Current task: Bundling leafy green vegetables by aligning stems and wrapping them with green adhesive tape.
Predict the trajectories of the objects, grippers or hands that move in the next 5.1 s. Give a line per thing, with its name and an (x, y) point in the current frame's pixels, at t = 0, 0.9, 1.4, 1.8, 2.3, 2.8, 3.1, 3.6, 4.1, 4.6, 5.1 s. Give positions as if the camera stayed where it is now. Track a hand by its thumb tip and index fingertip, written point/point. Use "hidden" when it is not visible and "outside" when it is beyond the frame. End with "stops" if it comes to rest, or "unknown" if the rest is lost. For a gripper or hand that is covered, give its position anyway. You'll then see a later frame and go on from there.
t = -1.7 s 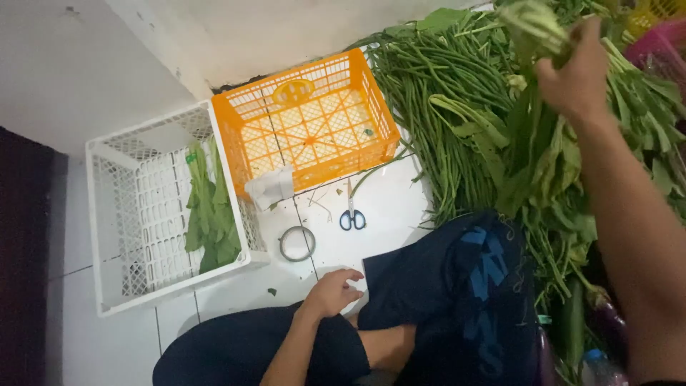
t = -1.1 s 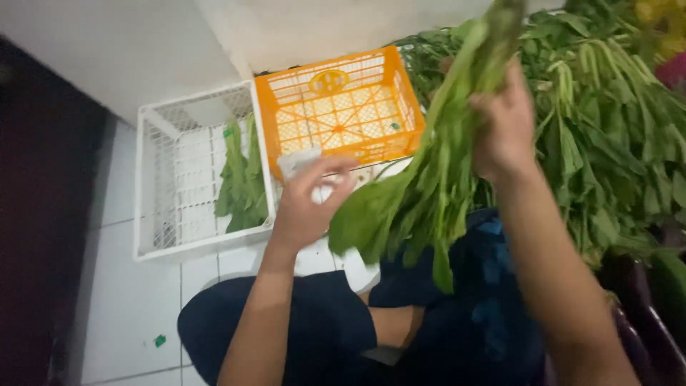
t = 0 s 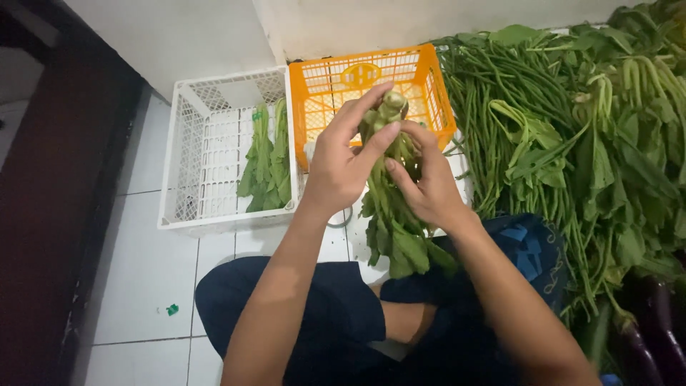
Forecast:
bunch of leafy greens: (394, 193) (393, 173) (370, 216) (372, 225) (382, 202) (387, 219) (382, 215) (390, 208) (380, 207) (370, 208) (373, 222)
single leafy green stalk: hidden (506, 155) (546, 153) (530, 167) stops
left hand: (394, 125)/(389, 83) (347, 124)/(339, 77) (354, 150)/(345, 111) (310, 166)/(325, 135) (321, 197)/(297, 162) (330, 211)/(323, 196) (322, 204)/(310, 187) (333, 209)/(316, 178) (333, 206)/(321, 177) (325, 205)/(308, 172) (330, 208)/(322, 176)
right hand: (389, 162)/(401, 123) (536, 110)/(557, 82) (579, 156)/(598, 131) (359, 235)/(360, 165) (381, 196)/(374, 184) (347, 192)/(351, 205) (348, 185)/(344, 191) (350, 201)/(346, 183) (355, 196)/(349, 189) (359, 214)/(355, 206) (363, 209)/(355, 190)

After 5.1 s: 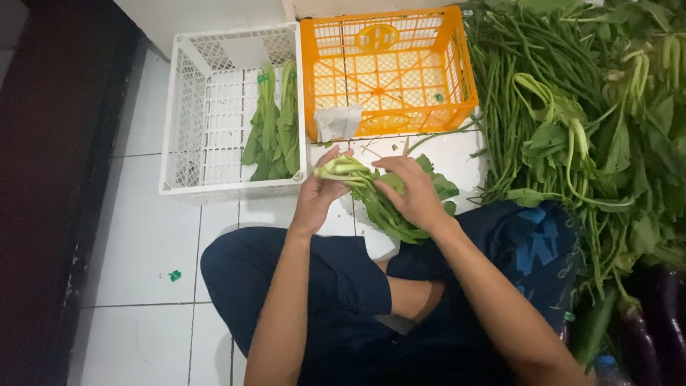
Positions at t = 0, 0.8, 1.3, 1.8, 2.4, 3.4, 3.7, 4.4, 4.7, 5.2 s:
single leafy green stalk: (560, 145) (560, 145) (560, 145) (560, 145) (560, 145) (581, 125) (574, 119) (418, 177) hidden hidden
left hand: (344, 179)/(336, 145) (352, 191)/(347, 155) (348, 183)/(342, 153) (348, 187)/(338, 150) (343, 180)/(334, 159) (331, 180)/(328, 146) (333, 180)/(330, 147) (342, 170)/(332, 141) (341, 170)/(329, 139) (342, 174)/(324, 136)
right hand: (378, 182)/(372, 161) (375, 182)/(371, 167) (372, 185)/(368, 170) (359, 179)/(361, 175) (435, 170)/(434, 158) (608, 110)/(612, 100) (610, 83)/(623, 72) (392, 160)/(395, 146) (365, 182)/(361, 168) (363, 172)/(356, 158)

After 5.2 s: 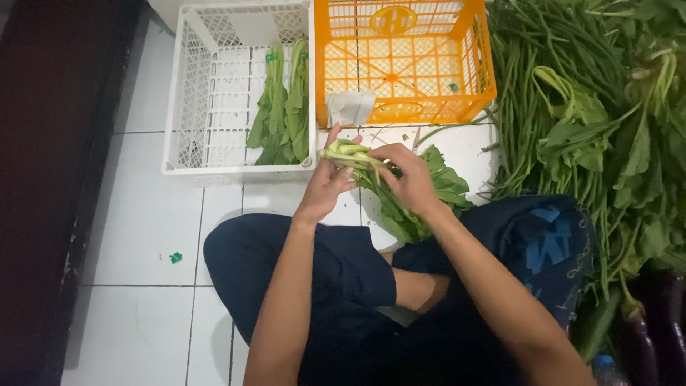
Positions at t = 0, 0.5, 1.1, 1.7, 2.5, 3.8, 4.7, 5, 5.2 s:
bunch of leafy greens: (397, 190) (397, 186) (397, 185) (396, 187) (395, 187) (392, 170) (417, 156) (400, 193) (394, 187)
left hand: (353, 167)/(336, 125) (356, 173)/(344, 130) (362, 169)/(340, 130) (356, 164)/(350, 140) (360, 176)/(345, 139) (346, 161)/(330, 136) (355, 164)/(361, 151) (359, 192)/(350, 152) (355, 179)/(346, 145)
right hand: (375, 165)/(369, 151) (368, 165)/(362, 156) (375, 161)/(373, 151) (373, 170)/(368, 155) (370, 167)/(370, 156) (382, 185)/(388, 129) (411, 185)/(393, 114) (403, 216)/(385, 181) (408, 214)/(391, 183)

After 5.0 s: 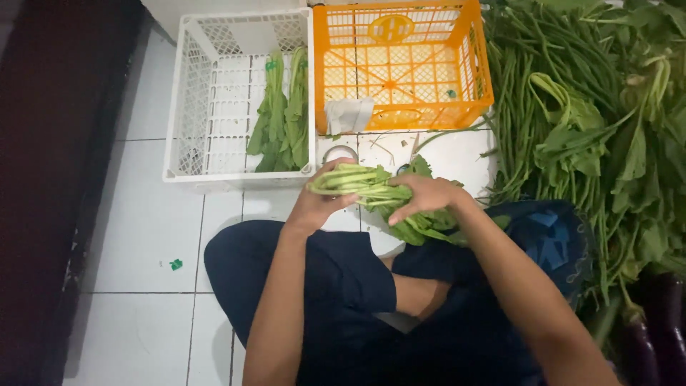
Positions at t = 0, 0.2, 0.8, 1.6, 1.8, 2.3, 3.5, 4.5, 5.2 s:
bunch of leafy greens: (399, 198) (393, 193) (431, 179) (435, 165) (443, 181) (438, 182) (437, 184) (434, 184) (431, 180)
blue-handled scissors: (408, 162) (408, 162) (408, 162) (408, 162) (408, 162) (408, 162) (408, 162) (376, 159) (369, 142)
left hand: (358, 198)/(349, 158) (354, 185)/(345, 152) (374, 177)/(369, 171) (377, 178)/(367, 172) (375, 186)/(365, 181) (341, 198)/(340, 179) (341, 205)/(345, 188) stops
right hand: (402, 222)/(383, 187) (407, 219)/(389, 188) (446, 193)/(439, 180) (446, 179)/(428, 152) (402, 185)/(394, 156) (378, 189)/(376, 186) (369, 196)/(365, 187) (389, 169)/(388, 166) (385, 148)/(379, 144)

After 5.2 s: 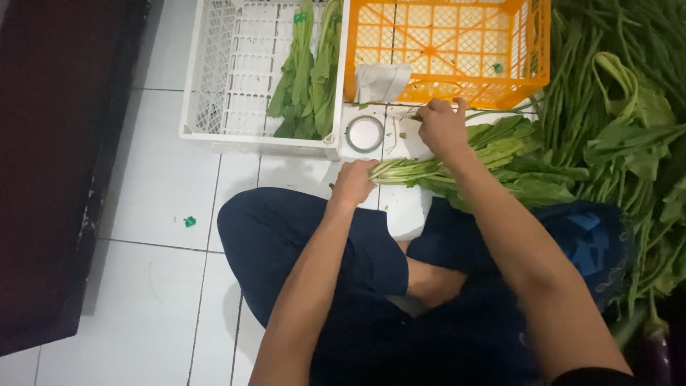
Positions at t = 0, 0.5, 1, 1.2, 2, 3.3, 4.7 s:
bunch of leafy greens: (477, 166) (486, 172) (504, 187) (532, 204) stops
roll of green tape: (364, 134) (381, 123) (447, 150) (442, 158) (435, 171) (425, 177) (423, 182)
blue-handled scissors: (414, 116) (444, 127) stops
left hand: (372, 183)/(380, 164) (372, 183)/(373, 160) (375, 187)/(372, 160) (398, 172)/(391, 135) (426, 188)/(425, 174) (420, 195)/(418, 172) (421, 197)/(418, 177)
right hand: (427, 123)/(420, 119) (390, 137)/(390, 128) (451, 163)/(449, 156) (450, 170)/(446, 160) (431, 181)/(440, 155) (426, 189)/(425, 187) (425, 193)/(427, 193)

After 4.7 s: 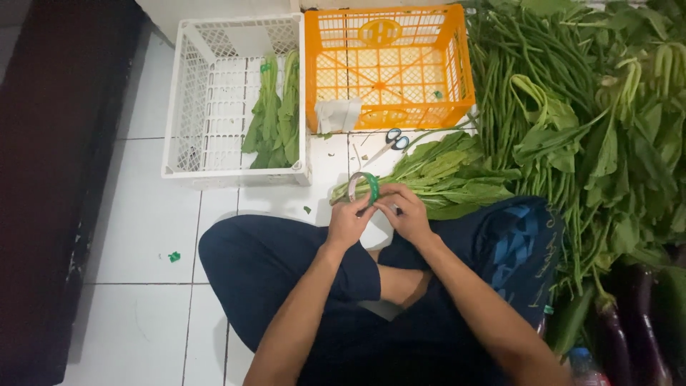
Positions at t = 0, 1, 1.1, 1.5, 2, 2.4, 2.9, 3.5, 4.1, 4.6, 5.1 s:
roll of green tape: (363, 190) (360, 196) (360, 196) (363, 197) (381, 208) (379, 204) (378, 204) (373, 217) (371, 222) (364, 228) (360, 222)
left hand: (374, 207)/(370, 190) (374, 208)/(372, 202) (374, 210)/(372, 202) (377, 209)/(372, 193) (384, 225)/(380, 212) (382, 218)/(378, 203) (382, 217)/(380, 191) (385, 216)/(382, 195) (382, 220)/(383, 205) (378, 224)/(377, 193) (372, 217)/(373, 204)
right hand: (376, 203)/(377, 202) (380, 200)/(380, 194) (383, 201)/(381, 192) (384, 204)/(378, 194) (398, 189)/(391, 181) (396, 184)/(393, 164) (395, 180)/(397, 160) (400, 179)/(401, 157) (401, 176)/(402, 154) (387, 178)/(389, 155) (377, 171)/(382, 149)

